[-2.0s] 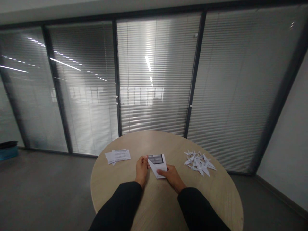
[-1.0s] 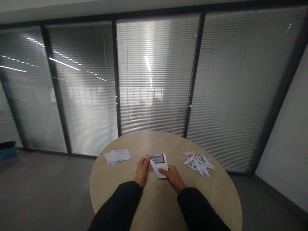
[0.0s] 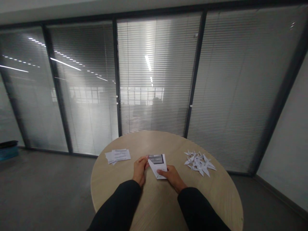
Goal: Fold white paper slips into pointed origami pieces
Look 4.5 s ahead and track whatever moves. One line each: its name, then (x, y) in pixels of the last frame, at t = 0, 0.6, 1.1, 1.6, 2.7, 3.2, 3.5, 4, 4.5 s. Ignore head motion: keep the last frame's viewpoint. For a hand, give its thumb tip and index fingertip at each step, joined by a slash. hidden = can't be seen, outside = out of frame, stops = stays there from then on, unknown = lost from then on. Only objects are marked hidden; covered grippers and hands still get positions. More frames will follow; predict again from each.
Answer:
folded white printed paper slip: (158, 165) (160, 164) (161, 164) (162, 163) (163, 163) (162, 163) (158, 168) (158, 170) (155, 173)
left hand: (150, 156)/(150, 157) (153, 157)/(154, 160) (158, 163)/(159, 166) (159, 164)/(161, 168) (160, 165)/(157, 170) (157, 161)/(155, 169) (153, 157)/(154, 161) (154, 159)/(155, 163) (152, 158)/(152, 164)
right hand: (157, 171)/(156, 169) (159, 169)/(158, 167) (159, 168)/(158, 167) (160, 167)/(159, 165) (160, 167)/(160, 165) (160, 167)/(159, 166) (156, 171)/(156, 170) (162, 163)/(159, 158) (161, 171)/(154, 162)

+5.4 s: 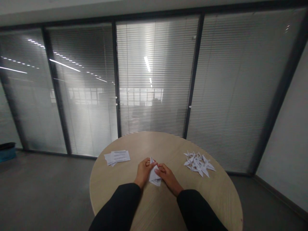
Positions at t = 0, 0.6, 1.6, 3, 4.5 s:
folded white printed paper slip: (154, 174) (156, 178) (156, 178) (156, 179) (156, 180)
left hand: (157, 163)/(155, 163) (159, 165)/(157, 163) (151, 156)/(155, 160) (154, 159)/(155, 164) (157, 164)/(154, 165)
right hand: (156, 169)/(156, 168) (155, 176)/(155, 174) (155, 176)/(156, 175) stops

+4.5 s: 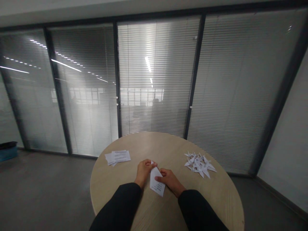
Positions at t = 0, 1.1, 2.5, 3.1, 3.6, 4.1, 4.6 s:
left hand: (158, 164)/(155, 165) (153, 159)/(154, 168) (158, 165)/(156, 171) (160, 166)/(156, 171) (159, 165)/(158, 170) (155, 160)/(154, 167) (158, 163)/(159, 169)
right hand: (154, 178)/(155, 175) (154, 181)/(156, 178) (155, 176)/(156, 176) (158, 169)/(158, 177) stops

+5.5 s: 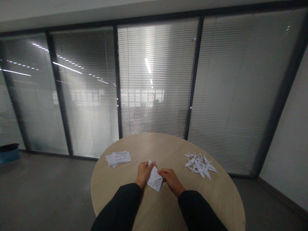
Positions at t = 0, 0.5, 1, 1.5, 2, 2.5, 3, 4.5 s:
folded white printed paper slip: (154, 178) (152, 176) (152, 175) (150, 171) (156, 171) (157, 171) (159, 171) (160, 179)
left hand: (155, 162)/(155, 169) (153, 160)/(153, 166) (150, 159)/(151, 165) (148, 157)/(149, 163) (157, 165)/(155, 166) (158, 166)/(157, 167) (156, 164)/(156, 165) (160, 175)/(157, 176)
right hand: (157, 170)/(156, 176) (157, 171)/(156, 177) (157, 171)/(156, 177) (159, 169)/(157, 172) (160, 168)/(161, 173) (160, 168)/(162, 173) (161, 166)/(163, 172) (160, 167)/(160, 172)

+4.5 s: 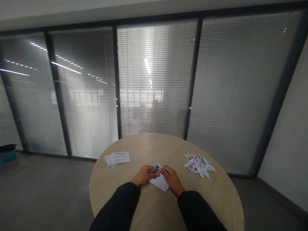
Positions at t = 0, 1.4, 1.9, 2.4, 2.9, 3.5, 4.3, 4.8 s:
folded white printed paper slip: (160, 180) (151, 163) (153, 162) (153, 162) (154, 162) (155, 161) (158, 164) (159, 165)
left hand: (160, 175)/(157, 176) (149, 162)/(152, 159) (151, 163)/(154, 160) (150, 161)/(153, 158) (149, 160)/(153, 159) (155, 162)/(157, 159) (159, 168)/(159, 162) (157, 165)/(157, 161)
right hand: (160, 168)/(160, 173) (155, 176)/(152, 172) (153, 174)/(151, 174) (157, 168)/(157, 171) (157, 173)/(155, 173) (159, 168)/(161, 171) (158, 169)/(160, 164) (158, 169)/(159, 165)

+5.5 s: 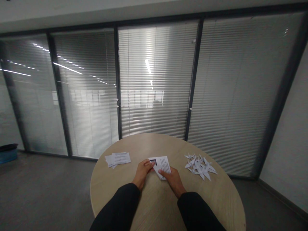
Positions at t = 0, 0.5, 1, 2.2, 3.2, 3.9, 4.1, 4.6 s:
left hand: (156, 163)/(156, 163) (152, 160)/(155, 160) (151, 159)/(154, 160) (153, 160)/(158, 164) (154, 160)/(156, 163) (146, 157)/(148, 159) (155, 162)/(154, 162) (151, 159)/(153, 163)

